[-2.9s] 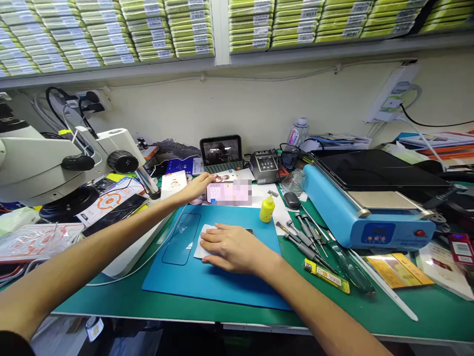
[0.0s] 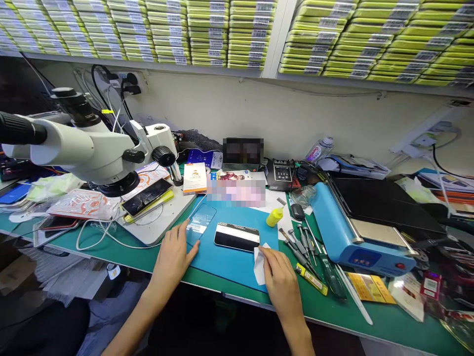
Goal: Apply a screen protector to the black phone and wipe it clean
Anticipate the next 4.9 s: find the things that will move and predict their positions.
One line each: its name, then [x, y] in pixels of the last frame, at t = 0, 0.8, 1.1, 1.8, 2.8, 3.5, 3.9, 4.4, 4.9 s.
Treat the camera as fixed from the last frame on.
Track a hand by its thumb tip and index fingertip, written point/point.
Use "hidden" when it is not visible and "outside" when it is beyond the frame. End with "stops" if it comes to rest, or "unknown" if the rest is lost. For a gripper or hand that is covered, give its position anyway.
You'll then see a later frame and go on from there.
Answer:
clear screen protector: [199, 223] [239, 278] [240, 286] [235, 241] stops
white cleaning wipe: [261, 264] [323, 253] stops
left hand: [195, 237]/[190, 220] [201, 281]/[212, 296] [206, 293]/[215, 302] [200, 228]/[207, 208] [220, 243]/[222, 223] stops
right hand: [265, 257]/[258, 246] [287, 259]/[254, 269] [276, 273]/[254, 282] [261, 252]/[259, 233] [252, 246]/[253, 224] stops

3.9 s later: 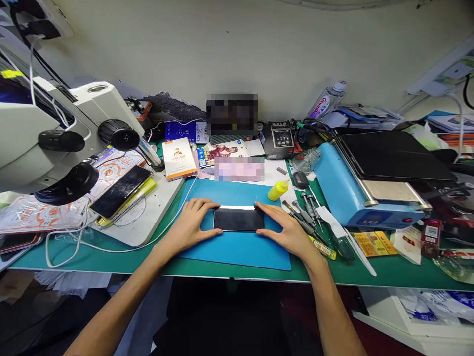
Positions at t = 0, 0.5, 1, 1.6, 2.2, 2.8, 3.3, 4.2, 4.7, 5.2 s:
left hand: [220, 228]/[220, 205] [220, 228]/[221, 206] [220, 228]/[221, 207] [221, 228]/[221, 205] [222, 231]/[220, 206] [217, 230]/[219, 201] [217, 215]/[220, 211] [219, 212]/[218, 210] stops
right hand: [258, 228]/[256, 201] [259, 228]/[257, 202] [259, 228]/[257, 201] [258, 229]/[255, 202] [256, 226]/[262, 197] [257, 228]/[260, 202] [258, 230]/[260, 204] [257, 227]/[260, 203] [257, 227]/[261, 202] [220, 248]/[216, 226]

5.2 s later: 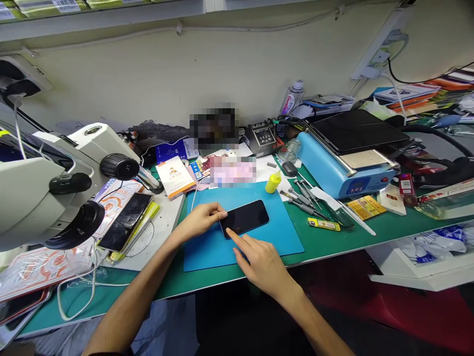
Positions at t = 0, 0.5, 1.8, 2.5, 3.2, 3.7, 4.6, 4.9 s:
right hand: [235, 249]/[226, 230] [250, 237]/[234, 221] [239, 245]/[230, 226] [248, 238]/[234, 223] [261, 234]/[247, 218] [263, 232]/[250, 218] [264, 235]/[251, 225] [262, 237]/[249, 228]

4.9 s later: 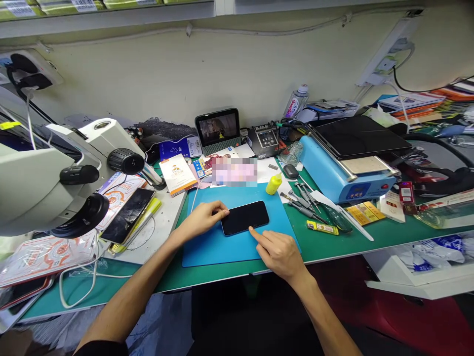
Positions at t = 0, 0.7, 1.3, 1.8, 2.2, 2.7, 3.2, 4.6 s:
right hand: [261, 237]/[249, 227] [252, 218]/[244, 204] [270, 216]/[263, 203] [268, 214]/[268, 202] [267, 214]/[268, 202] [267, 214]/[267, 202] [267, 213]/[268, 202] [268, 207]/[266, 202]

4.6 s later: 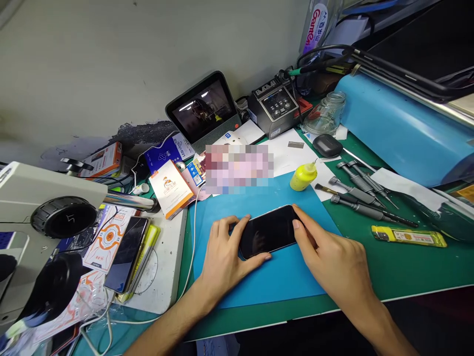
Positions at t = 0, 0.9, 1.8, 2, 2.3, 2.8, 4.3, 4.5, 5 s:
left hand: [268, 253]/[250, 215] [253, 247]/[256, 220] [244, 253]/[255, 231] [244, 253]/[256, 230] [242, 253]/[256, 231] [242, 253]/[256, 232] [249, 254]/[256, 232] [243, 253]/[256, 232] [243, 252]/[258, 231]

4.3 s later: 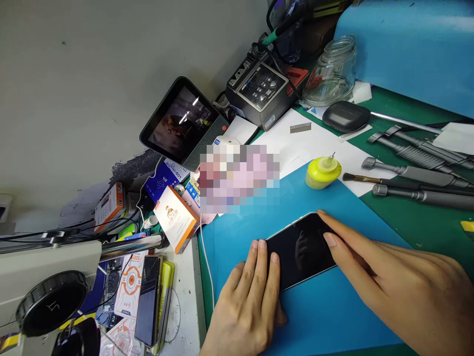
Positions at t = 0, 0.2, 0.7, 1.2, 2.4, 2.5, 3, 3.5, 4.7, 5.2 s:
black phone: [295, 251] [294, 252] [293, 247] [291, 242] [292, 242] [292, 242] [293, 240] [295, 236] [292, 239] [292, 239]
white cleaning wipe: [456, 139] [456, 139] [456, 139] [456, 139] [456, 139] [456, 139] [456, 139] [456, 139] [462, 137] [417, 182]
left hand: [273, 293]/[277, 257] [267, 290]/[277, 256] [266, 286]/[278, 256] [265, 284]/[279, 260] [267, 286]/[278, 258] [268, 286]/[279, 259] [270, 287]/[275, 255] [274, 282]/[272, 253] [274, 291]/[256, 258] [275, 286]/[249, 254]
right hand: [332, 236]/[324, 216] [335, 237]/[325, 215] [338, 238]/[322, 213] [333, 235]/[318, 212] [333, 235]/[317, 214] [333, 234]/[318, 213] [333, 233]/[318, 210] [333, 235]/[316, 209] outside outside/[449, 255]

